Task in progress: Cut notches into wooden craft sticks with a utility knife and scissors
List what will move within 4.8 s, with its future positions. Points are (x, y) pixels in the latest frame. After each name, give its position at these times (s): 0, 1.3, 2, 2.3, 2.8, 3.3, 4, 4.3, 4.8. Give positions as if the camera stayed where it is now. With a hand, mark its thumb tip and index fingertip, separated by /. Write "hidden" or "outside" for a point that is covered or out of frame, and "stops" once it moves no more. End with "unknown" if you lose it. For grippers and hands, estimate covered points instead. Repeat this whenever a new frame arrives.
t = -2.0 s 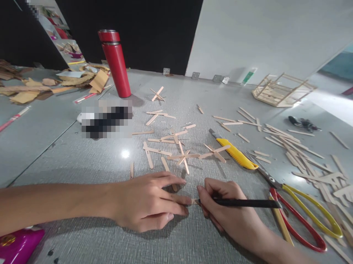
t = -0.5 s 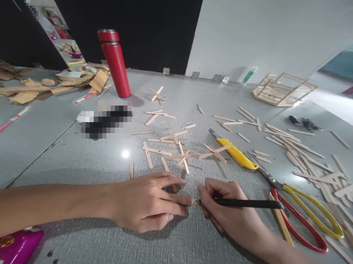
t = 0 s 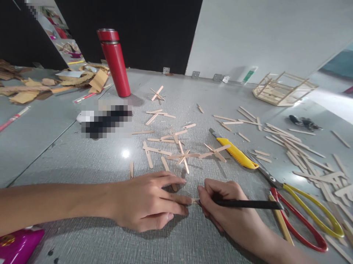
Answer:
black pen: (244, 204) (239, 201) (241, 203) (243, 203) (238, 200) (239, 204) (243, 201) (238, 201) (237, 199)
right hand: (197, 188)/(213, 210) (193, 185)/(211, 205) (198, 187)/(219, 202) (198, 187)/(216, 205) (193, 185)/(206, 207) (195, 187)/(211, 208) (195, 187)/(210, 207) (192, 186)/(207, 207) (190, 184)/(206, 207)

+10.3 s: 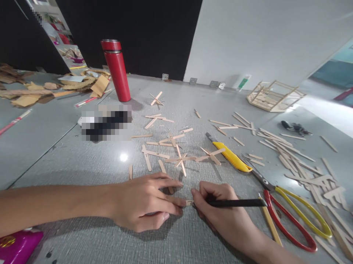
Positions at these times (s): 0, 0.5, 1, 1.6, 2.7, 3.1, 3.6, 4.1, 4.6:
black pen: (232, 203) (237, 205) (230, 241) (206, 219) (206, 219) (206, 219) (206, 219) (193, 193) (213, 167)
wooden craft stick: (187, 202) (185, 206) (171, 204) (187, 191) (170, 206) (172, 203) (176, 190) stops
yellow utility knife: (231, 155) (231, 155) (231, 155) (231, 155) (240, 157) (233, 159) (254, 183) (237, 227) (270, 200)
left hand: (164, 215)/(183, 219) (169, 215)/(180, 221) (163, 196)/(161, 206) (175, 187)/(170, 199) (162, 209)/(167, 205) (156, 239)/(177, 208) (158, 226)/(180, 204) (159, 218)/(181, 203) (163, 226)/(186, 206)
right hand: (192, 190)/(210, 210) (192, 191)/(209, 211) (201, 201)/(195, 205) (249, 198)/(217, 180) (243, 157)/(247, 171) (238, 159)/(240, 173) (269, 168)/(243, 183) (196, 220)/(201, 231) (202, 177)/(211, 201)

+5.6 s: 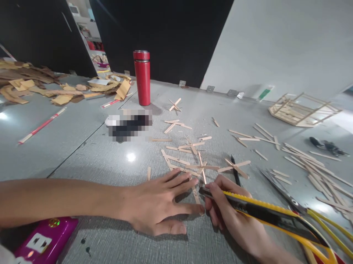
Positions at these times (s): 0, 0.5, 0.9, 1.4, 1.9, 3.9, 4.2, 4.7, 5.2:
yellow utility knife: (262, 212) (258, 213) (256, 218) (254, 225) (263, 221) hidden (254, 224) (255, 229) hidden
left hand: (188, 237)/(207, 209) (189, 241)/(207, 213) (187, 233)/(208, 212) (184, 228)/(205, 209) (181, 226)/(208, 210) stops

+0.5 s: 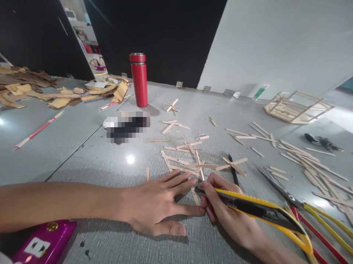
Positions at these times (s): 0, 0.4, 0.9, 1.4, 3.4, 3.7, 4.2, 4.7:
yellow utility knife: (255, 209) (254, 214) (252, 221) (260, 217) hidden (252, 220) (252, 225) hidden
left hand: (188, 240)/(206, 211) (187, 232)/(207, 210) (183, 227)/(204, 207) (181, 225)/(207, 208) stops

